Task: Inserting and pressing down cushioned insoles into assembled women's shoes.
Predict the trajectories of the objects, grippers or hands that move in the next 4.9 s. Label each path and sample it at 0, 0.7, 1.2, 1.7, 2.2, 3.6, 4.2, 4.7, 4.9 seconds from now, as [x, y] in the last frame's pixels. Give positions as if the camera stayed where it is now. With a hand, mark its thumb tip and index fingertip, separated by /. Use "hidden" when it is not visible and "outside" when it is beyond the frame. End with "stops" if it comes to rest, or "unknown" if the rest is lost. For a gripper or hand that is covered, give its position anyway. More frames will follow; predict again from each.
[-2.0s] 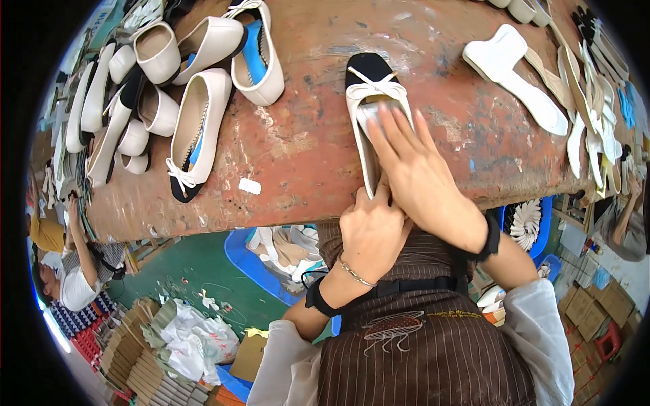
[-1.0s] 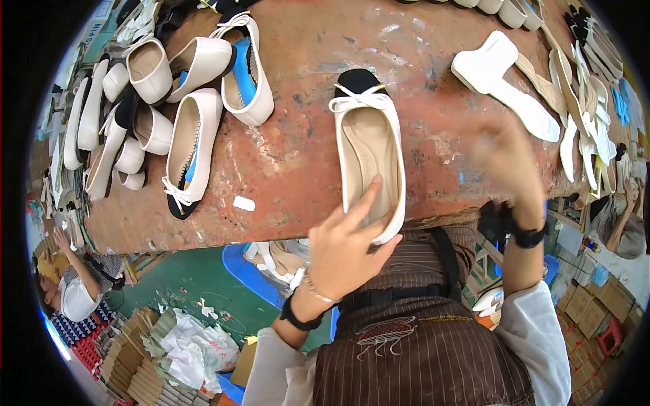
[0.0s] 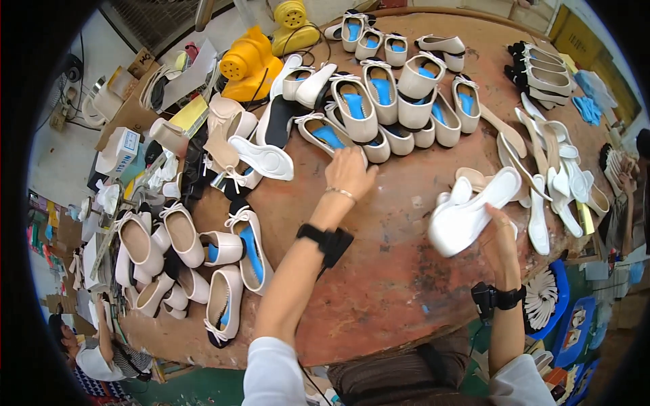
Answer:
cream ballet flat with black toe and bow: [328, 137] [336, 308] [328, 312] [329, 313] [339, 312] [352, 293] [270, 312] hidden hidden
beige cushioned insole with white underside: [474, 213] [488, 243] [348, 306] [344, 313] [340, 314] [348, 305] hidden hidden hidden
beige cushioned insole with white underside: [457, 195] [457, 195] [457, 195] [457, 195] [457, 195] [457, 195] [450, 225] [463, 242] [482, 257]
left hand: [372, 175]/[355, 155] [312, 350]/[305, 348] [338, 355]/[266, 329] [339, 358]/[266, 333] [310, 342]/[303, 335] [377, 350]/[370, 335] [277, 377]/[258, 360] [207, 187]/[188, 153] [375, 137]/[364, 114]
right hand: [488, 205]/[475, 197] [499, 244]/[476, 215] [334, 339]/[328, 335] [329, 346]/[323, 338] [342, 340]/[336, 333] [350, 314]/[340, 286] [413, 273]/[406, 257] [470, 236]/[468, 214] [504, 244]/[489, 228]

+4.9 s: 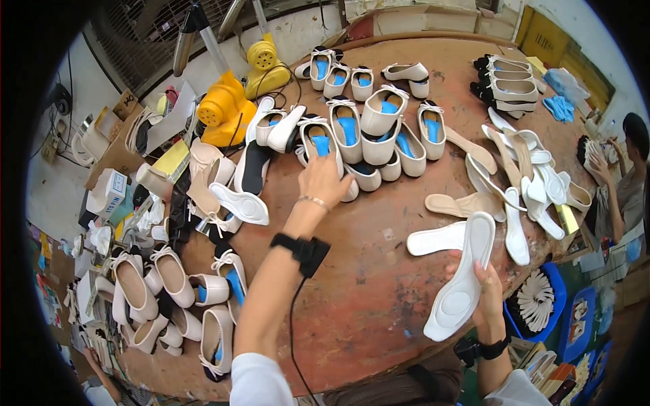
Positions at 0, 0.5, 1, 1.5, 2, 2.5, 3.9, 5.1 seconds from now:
cream ballet flat with black toe and bow: [321, 144] [333, 348] [329, 350] [331, 350] [330, 352] [344, 330] [107, 305] hidden
cream ballet flat with black toe and bow: [347, 189] [347, 189] [347, 189] [347, 189] [347, 189] [347, 189] [347, 189] [322, 352]
beige cushioned insole with white underside: [463, 276] [402, 328] [344, 347] [347, 349] [343, 345] [360, 340] hidden hidden
beige cushioned insole with white underside: [443, 240] [443, 240] [443, 240] [443, 240] [443, 240] [443, 240] [450, 238] [364, 341]
left hand: [343, 177]/[331, 156] [314, 383]/[308, 378] [334, 385]/[266, 359] [323, 383]/[286, 351] [313, 370]/[298, 356] [377, 376]/[369, 365] [124, 346]/[109, 334] [322, 382]/[294, 368]
right hand: [477, 264]/[461, 250] [401, 347]/[386, 337] [325, 377]/[318, 369] [323, 379]/[308, 369] [345, 369]/[334, 360] [365, 359]/[353, 350] [442, 249]/[439, 227] [357, 367]/[341, 360]

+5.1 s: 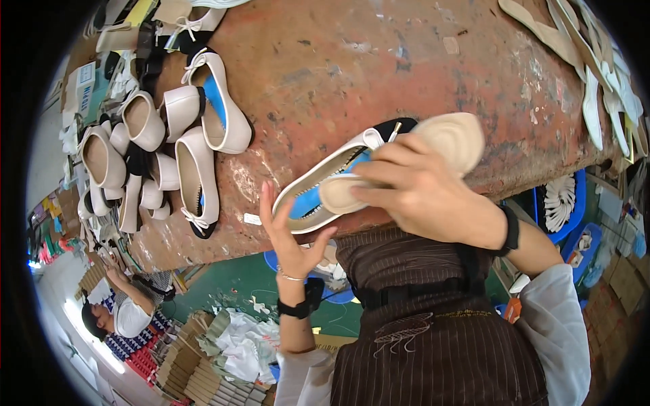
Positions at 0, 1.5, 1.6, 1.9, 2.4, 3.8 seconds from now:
cream ballet flat with black toe and bow: [335, 178] [364, 149] [366, 145] [368, 133] [368, 134] hidden
beige cushioned insole with white underside: [404, 164] [357, 148] [359, 146] [370, 160] [362, 149] hidden
left hand: [333, 225]/[295, 205] [380, 218]/[362, 191] [392, 219]/[379, 191] [398, 223]/[392, 200] [404, 222]/[394, 203] unknown
right hand: [386, 206]/[364, 193] [351, 127]/[346, 95] [349, 115]/[346, 81] [375, 166]/[360, 141] [369, 149]/[354, 108] unknown

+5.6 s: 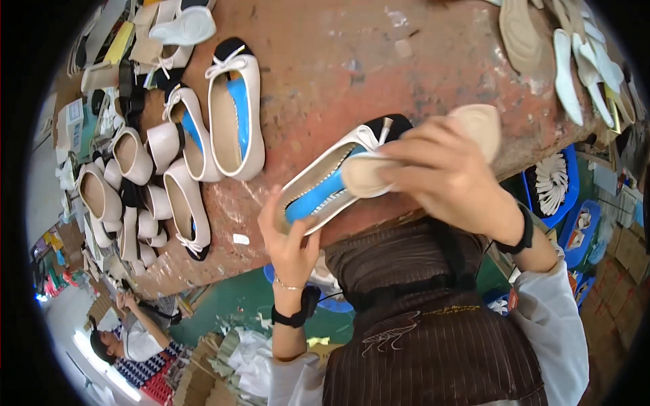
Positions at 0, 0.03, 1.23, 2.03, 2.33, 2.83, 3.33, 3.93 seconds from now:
cream ballet flat with black toe and bow: [335, 178] [331, 182] [339, 180] [371, 146] [370, 147] [370, 147] [82, 228] hidden
beige cushioned insole with white underside: [421, 152] [407, 156] [354, 178] [383, 177] [366, 158] [368, 160] hidden hidden
beige cushioned insole with white underside: [520, 32] [520, 32] [520, 32] [520, 32] [520, 32] [520, 32] [514, 16] [529, 52]
left hand: [321, 223]/[315, 216] [323, 222]/[307, 209] [302, 217]/[295, 201] [396, 221]/[379, 194] [398, 220]/[380, 194] [400, 220]/[388, 207] [107, 289]/[101, 279] [270, 156]/[256, 154]
right hand: [407, 182]/[395, 172] [392, 190]/[380, 180] [334, 225]/[316, 210] [389, 195]/[370, 172] [371, 165]/[358, 135] [365, 157]/[355, 126] outside unknown

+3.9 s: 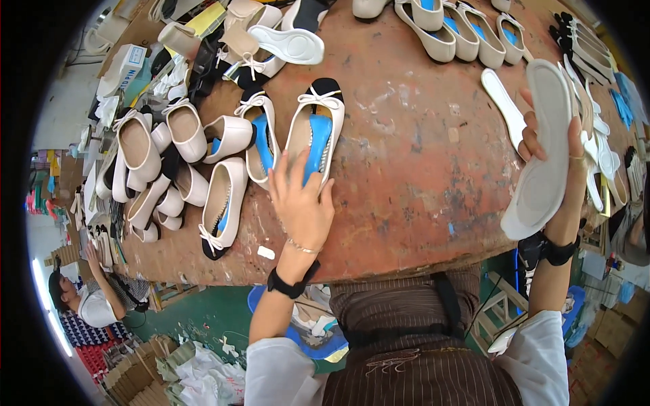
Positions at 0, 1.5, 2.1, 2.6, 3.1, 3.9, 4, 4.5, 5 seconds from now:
cream ballet flat with black toe and bow: [313, 140] [367, 224] [390, 213] [390, 202] [391, 202] [104, 154] [105, 154] stops
cream ballet flat with black toe and bow: [431, 41] [431, 41] [431, 41] [431, 41] [431, 41] [431, 41] [431, 41] [431, 37] [398, 172]
beige cushioned insole with white underside: [541, 152] [379, 226] [393, 213] [391, 208] [389, 212] hidden hidden hidden hidden
beige cushioned insole with white underside: [505, 110] [505, 110] [505, 110] [505, 110] [505, 110] [512, 131] [516, 140] [543, 220] [543, 206]
left hand: [329, 187]/[319, 181] [330, 257]/[321, 236] [400, 276]/[392, 249] [402, 280]/[398, 264] [405, 277]/[399, 265] [106, 161]/[92, 156] [135, 144]/[117, 136] [450, 71]/[437, 36] [366, 221]/[353, 218]
right hand: [575, 116]/[531, 94] [348, 268]/[333, 255] [392, 203]/[390, 176] [391, 226]/[382, 192] [389, 205]/[387, 183] [516, 127]/[522, 114] [519, 135]/[523, 124] [550, 206]/[534, 184] [543, 203]/[529, 186]

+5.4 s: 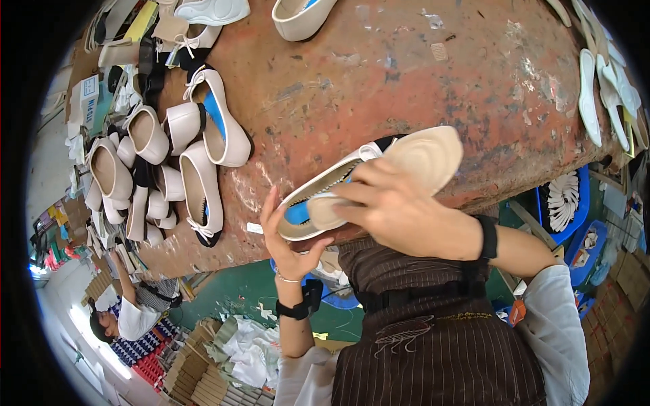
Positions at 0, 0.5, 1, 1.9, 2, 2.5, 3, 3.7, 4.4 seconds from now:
cream ballet flat with black toe and bow: [335, 190] [346, 187] [360, 180] [376, 138] [376, 139] [380, 139] [346, 157] hidden hidden
cream ballet flat with black toe and bow: [303, 15] [303, 15] [303, 15] [303, 15] [303, 15] [303, 15] [303, 15] [303, 15] [341, 181]
beige cushioned insole with white underside: [391, 175] [358, 191] [366, 185] [369, 167] [364, 158] [369, 143] [340, 160] hidden hidden
beige cushioned insole with white underside: [588, 96] [588, 96] [588, 96] [588, 96] [588, 96] [588, 96] [588, 96] [580, 121] [404, 169]
left hand: [335, 233]/[292, 206] [344, 246]/[257, 205] [307, 219]/[300, 198] [401, 230]/[393, 211] [401, 230]/[394, 211] [403, 233]/[393, 219] [364, 239]/[356, 220] [199, 67]/[168, 54] [343, 224]/[312, 200]
right hand: [361, 225]/[350, 210] [336, 224]/[319, 212] [329, 231]/[313, 219] [373, 177]/[356, 151] [372, 162]/[349, 126] [369, 180]/[349, 137] [391, 159]/[373, 147] [591, 116]/[581, 91] [378, 213]/[365, 199]

